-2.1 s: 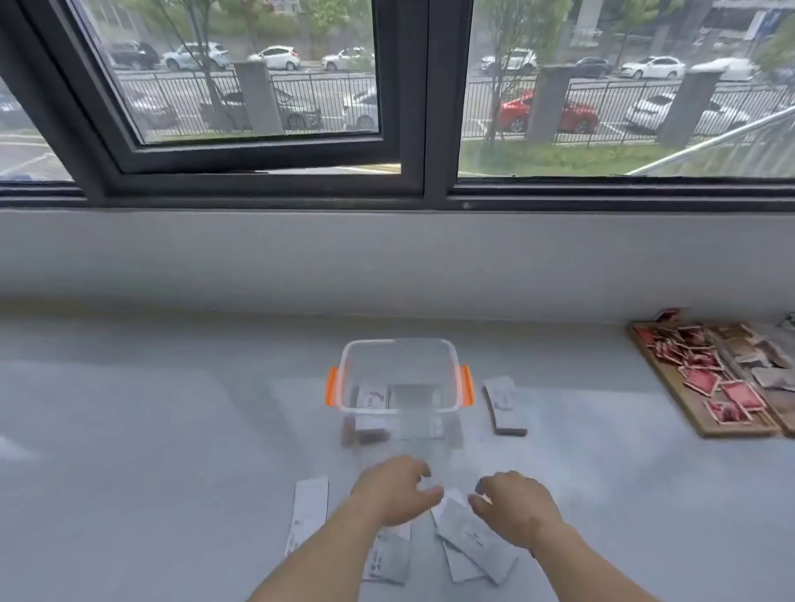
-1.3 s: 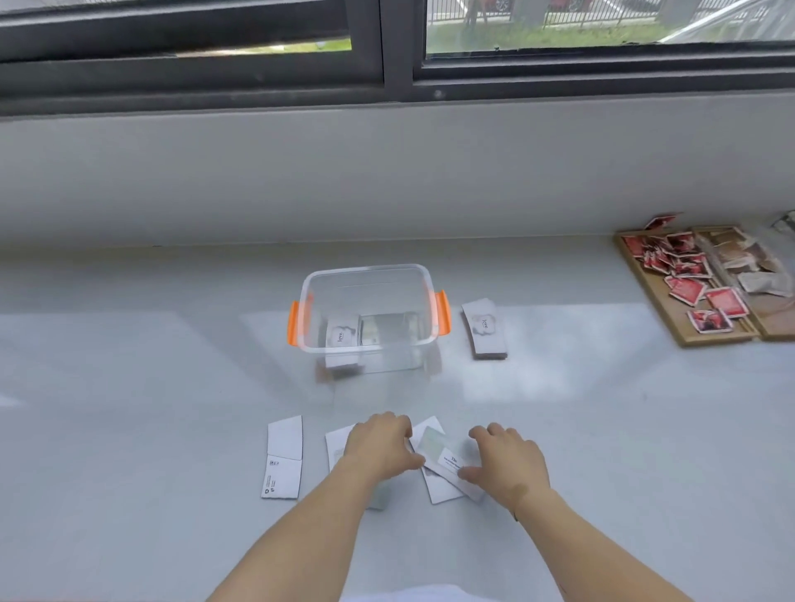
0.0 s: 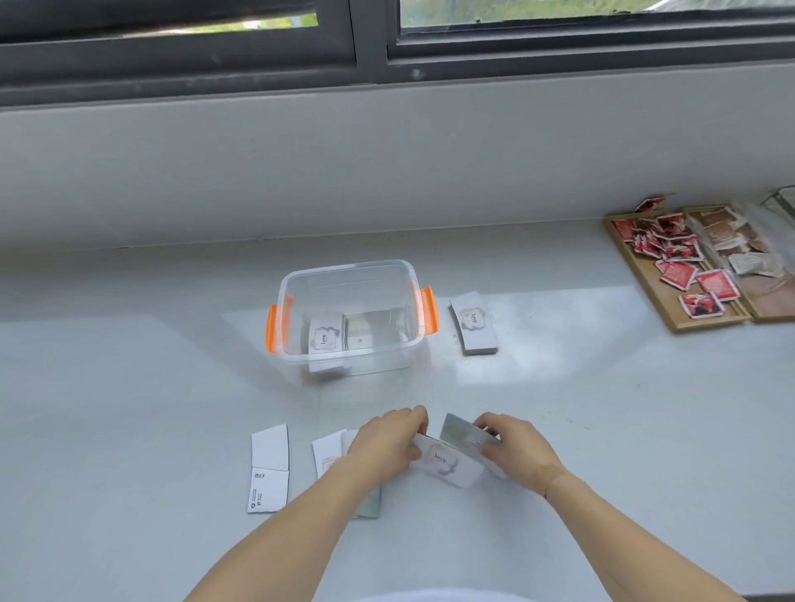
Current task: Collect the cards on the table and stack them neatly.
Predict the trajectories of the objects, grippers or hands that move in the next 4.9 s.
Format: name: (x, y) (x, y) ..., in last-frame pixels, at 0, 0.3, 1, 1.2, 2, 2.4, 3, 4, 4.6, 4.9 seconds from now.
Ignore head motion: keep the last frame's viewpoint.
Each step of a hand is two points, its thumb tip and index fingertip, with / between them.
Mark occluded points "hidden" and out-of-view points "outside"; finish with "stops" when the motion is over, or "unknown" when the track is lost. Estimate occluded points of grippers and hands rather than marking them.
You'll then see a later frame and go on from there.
white and green card: (472, 442) (444, 438) hidden hidden hidden hidden hidden hidden hidden hidden
white and green card: (369, 499) (369, 499) (369, 499) (369, 499) (363, 481) (356, 484) (426, 455) hidden hidden hidden
white card with love emblem: (330, 462) (330, 462) (330, 462) (330, 462) (330, 462) (330, 462) (330, 462) (330, 462) (330, 462) (333, 489)
left hand: (412, 447)/(418, 429) (417, 446)/(424, 418) (440, 450)/(429, 444) (434, 453)/(428, 445) (350, 477)/(387, 442) (348, 460)/(365, 446) (403, 452)/(419, 449) (426, 464)/(433, 451) (392, 471)/(415, 435) (339, 481)/(363, 449)
right hand: (486, 443)/(469, 434) (465, 436)/(444, 433) (469, 452)/(452, 443) (469, 476)/(458, 466) (454, 477)/(452, 460) (448, 473)/(441, 443) (444, 490)/(442, 422) (453, 476)/(455, 467) (447, 471)/(451, 459) (441, 459)/(438, 432)

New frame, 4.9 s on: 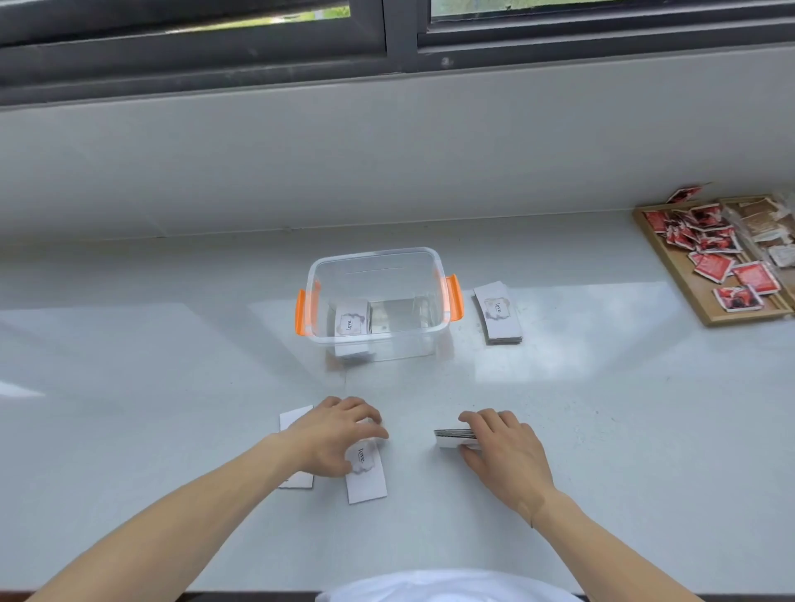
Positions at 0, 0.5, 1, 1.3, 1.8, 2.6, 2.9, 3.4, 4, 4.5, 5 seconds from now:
white card with love emblem: (363, 459) (358, 462) (382, 431) (444, 420) hidden hidden hidden hidden hidden hidden hidden
white card with small print: (296, 449) (296, 449) (296, 449) (296, 449) (296, 449) (296, 449) (296, 449) (296, 449) (293, 449) (376, 412) (447, 427)
left hand: (364, 460)/(387, 431) (353, 469)/(374, 437) (363, 420)/(381, 414) (413, 422)/(441, 411) (451, 449)/(478, 436) (440, 438)/(451, 425) (432, 447)/(443, 436) (319, 459)/(358, 429) (285, 457)/(310, 422) (358, 409)/(372, 402) (434, 455)/(469, 429)
right hand: (465, 443)/(462, 417) (465, 452)/(462, 416) (463, 452)/(462, 404) (462, 457)/(463, 399) (469, 458)/(470, 400) (467, 456)/(480, 442) (464, 464)/(474, 452) (463, 468)/(466, 445) (459, 459)/(460, 429) (458, 465)/(457, 415) (459, 464)/(458, 407)

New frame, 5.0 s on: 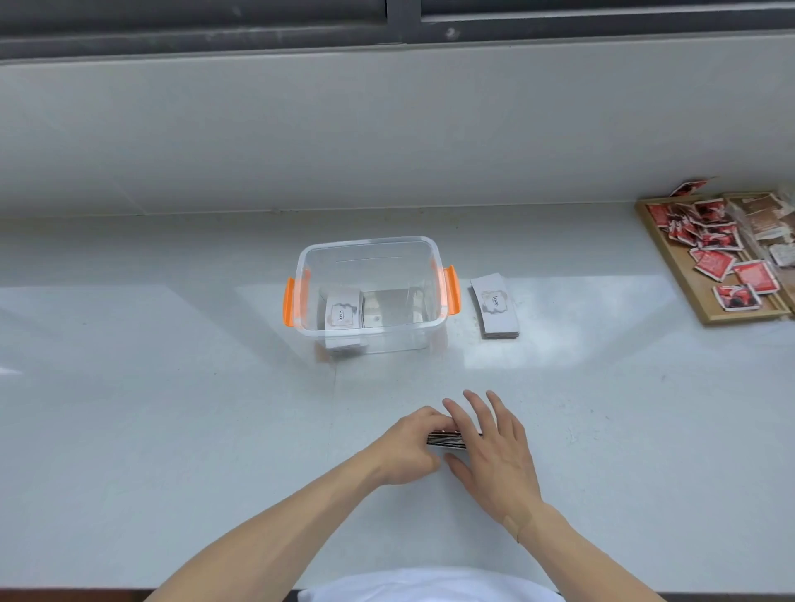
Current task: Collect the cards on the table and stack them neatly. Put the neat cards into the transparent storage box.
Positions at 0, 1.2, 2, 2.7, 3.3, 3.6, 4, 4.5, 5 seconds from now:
white card with love emblem: (451, 443) (449, 452) (487, 439) (523, 425) (511, 422) (521, 415) (512, 352) (497, 296) (491, 293)
left hand: (427, 454)/(464, 427) (424, 453)/(432, 438) (466, 434)/(490, 409) (528, 465)/(523, 396) (493, 405)/(491, 371) (505, 420)/(499, 406) (490, 357)/(490, 345) (489, 303)/(481, 292) (485, 296)/(466, 293)
right hand: (452, 462)/(452, 405) (463, 475)/(463, 443) (478, 443)/(478, 425) (505, 424)/(501, 410) (509, 427)/(501, 409) (522, 421)/(506, 401) (522, 356)/(518, 335) (507, 301)/(505, 285) (503, 295)/(524, 283)

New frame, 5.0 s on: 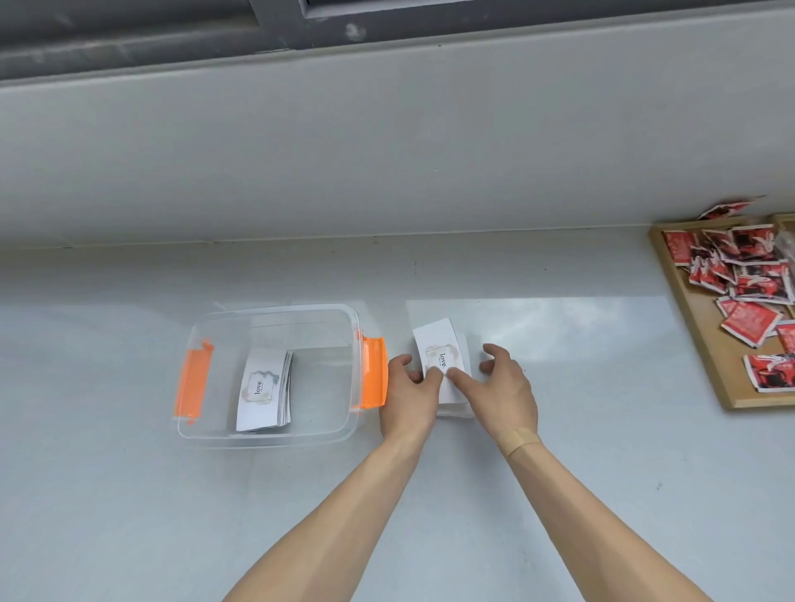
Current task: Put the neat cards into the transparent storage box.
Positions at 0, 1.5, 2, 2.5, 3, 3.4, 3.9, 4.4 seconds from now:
stack of white cards: (450, 375) (352, 596) (320, 553) (315, 541) (314, 547) (325, 541) (315, 547) (344, 552)
left hand: (431, 366)/(413, 356) outside/(338, 582) (284, 584)/(300, 533) (253, 581)/(250, 510) (262, 539)/(282, 488) (252, 515)/(284, 476) (291, 587)/(308, 524) (303, 585)/(318, 529)
right hand: (453, 368)/(486, 344) outside/(348, 578) (328, 582)/(315, 543) (313, 578)/(322, 549) (316, 578)/(322, 546) (316, 579)/(324, 549) (318, 582)/(326, 548) outside/(457, 525)

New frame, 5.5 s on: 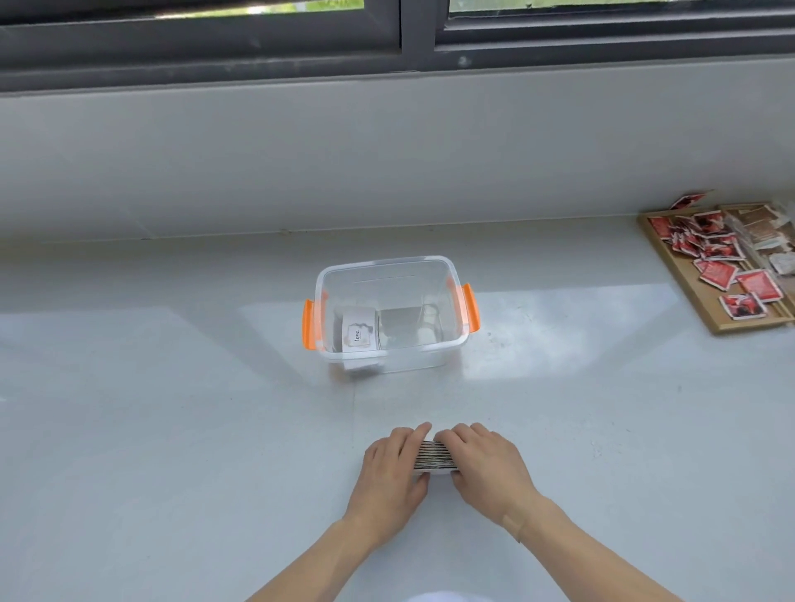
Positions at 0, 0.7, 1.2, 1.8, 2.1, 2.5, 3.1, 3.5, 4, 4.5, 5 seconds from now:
stack of white cards: (435, 456) (445, 442) (439, 445) (438, 449) (436, 444) (437, 442) (438, 433) (444, 435) (392, 314) (409, 311) (420, 320)
left hand: (424, 476)/(427, 426) (436, 464)/(439, 408) (445, 468)/(418, 397) (464, 485)/(452, 416) (426, 426)/(417, 394) (430, 425)/(441, 409) (438, 424)/(446, 414) (429, 439)/(430, 413) (380, 306)/(376, 303) (402, 304)/(392, 306) (417, 316)/(419, 323)
right hand: (460, 463)/(439, 439) (437, 458)/(434, 429) (423, 464)/(436, 438) (430, 456)/(439, 440) (420, 461)/(441, 440) (420, 455)/(442, 436) (422, 455)/(442, 434) (422, 450)/(420, 407) (459, 288)/(461, 266) (426, 289)/(438, 255) (423, 292)/(438, 254)

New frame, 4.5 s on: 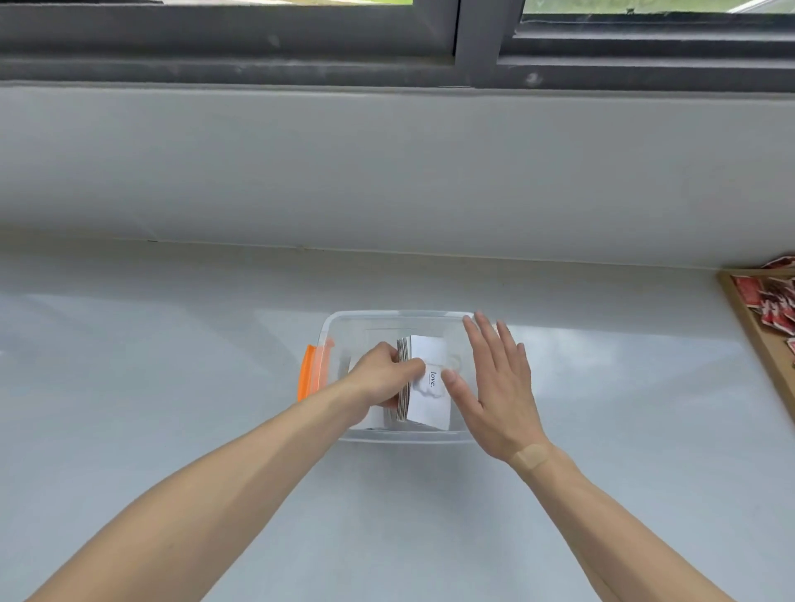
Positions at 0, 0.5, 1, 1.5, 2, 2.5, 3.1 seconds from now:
stack of white cards: (426, 381) (438, 389) (432, 392) (435, 391) (442, 388) stops
left hand: (419, 368)/(407, 365) (435, 378)/(437, 387) (431, 378)/(417, 390) (445, 383)/(421, 381) (442, 385)/(429, 385) (435, 398)/(439, 411) (422, 387)/(405, 382)
right hand: (450, 366)/(469, 316) (446, 369)/(470, 316) (444, 369)/(469, 316) (444, 368)/(468, 316) (445, 367)/(468, 317) (446, 370)/(469, 317) (442, 375)/(449, 331)

